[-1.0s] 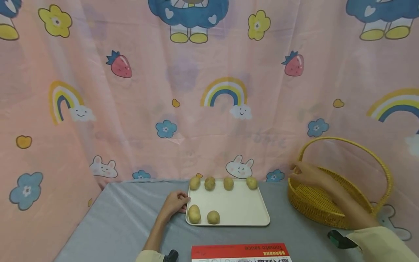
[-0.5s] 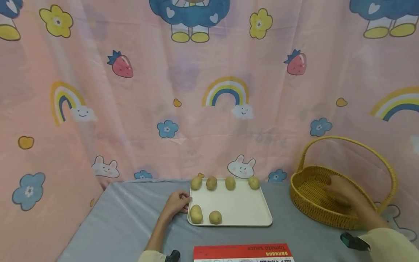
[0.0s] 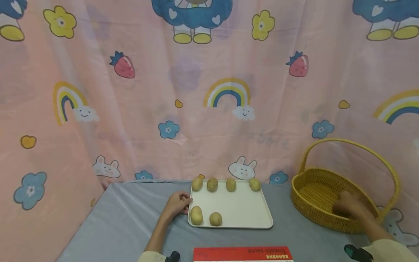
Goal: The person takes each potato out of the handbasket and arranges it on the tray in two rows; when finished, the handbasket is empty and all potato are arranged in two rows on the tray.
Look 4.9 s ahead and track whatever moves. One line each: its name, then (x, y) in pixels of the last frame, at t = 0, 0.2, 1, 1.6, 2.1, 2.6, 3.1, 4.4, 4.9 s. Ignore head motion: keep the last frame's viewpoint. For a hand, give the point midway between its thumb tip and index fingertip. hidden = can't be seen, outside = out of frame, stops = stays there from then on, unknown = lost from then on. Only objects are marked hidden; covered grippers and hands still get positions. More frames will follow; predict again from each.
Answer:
yellow-brown potato: hidden hidden (290, 184) (248, 207) (236, 218) stops

